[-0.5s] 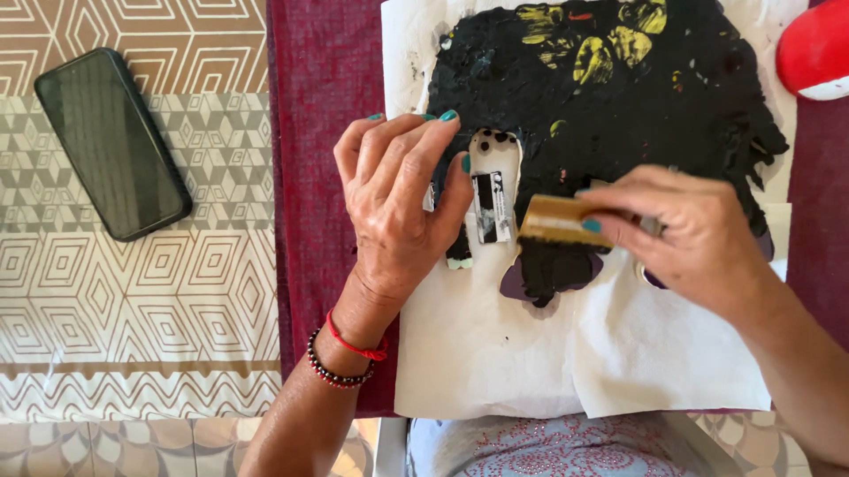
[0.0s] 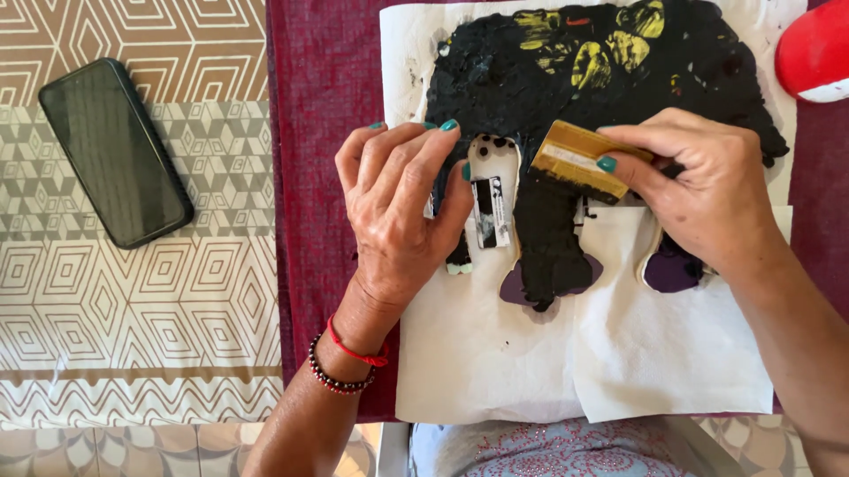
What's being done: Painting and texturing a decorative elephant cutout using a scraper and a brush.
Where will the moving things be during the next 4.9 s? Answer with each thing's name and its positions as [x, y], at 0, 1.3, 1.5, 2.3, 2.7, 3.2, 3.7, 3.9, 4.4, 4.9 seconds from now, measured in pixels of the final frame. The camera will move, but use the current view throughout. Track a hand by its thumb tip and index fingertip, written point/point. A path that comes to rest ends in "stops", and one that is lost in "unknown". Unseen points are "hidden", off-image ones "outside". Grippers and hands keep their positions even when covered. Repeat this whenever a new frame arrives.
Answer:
yellow plastic scraper card: [584, 162] [547, 295] [537, 314] [601, 284] [614, 274] [608, 259] [582, 146] [598, 194] [636, 129] [714, 196]
left hand: [452, 159]/[456, 135] [456, 162]/[463, 139] [456, 161]/[463, 140] [458, 163]/[462, 144] [445, 155]/[450, 136] [467, 179]/[479, 162] [533, 224]/[543, 214] [548, 236]/[551, 228] [578, 271]/[570, 238] [639, 278]/[645, 240]
right hand: [602, 158]/[603, 130] [570, 319]/[560, 315] [561, 338]/[549, 331] [637, 302]/[625, 296] [643, 295]/[640, 288] [633, 288]/[639, 278] [603, 147]/[594, 150] [641, 210]/[614, 203] [663, 118]/[652, 131] [742, 208]/[730, 209]

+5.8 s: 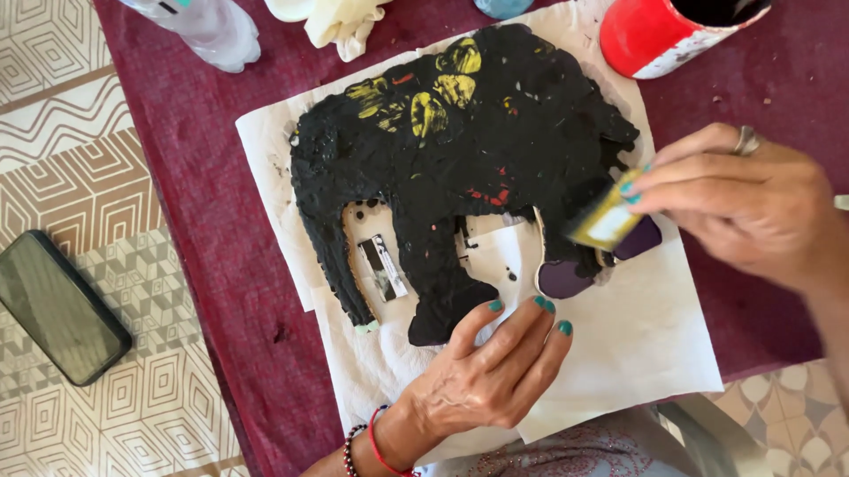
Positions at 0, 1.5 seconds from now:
yellow plastic scraper card: [613, 212] [517, 138]
right hand: [637, 208]/[631, 200] [537, 113]/[508, 102]

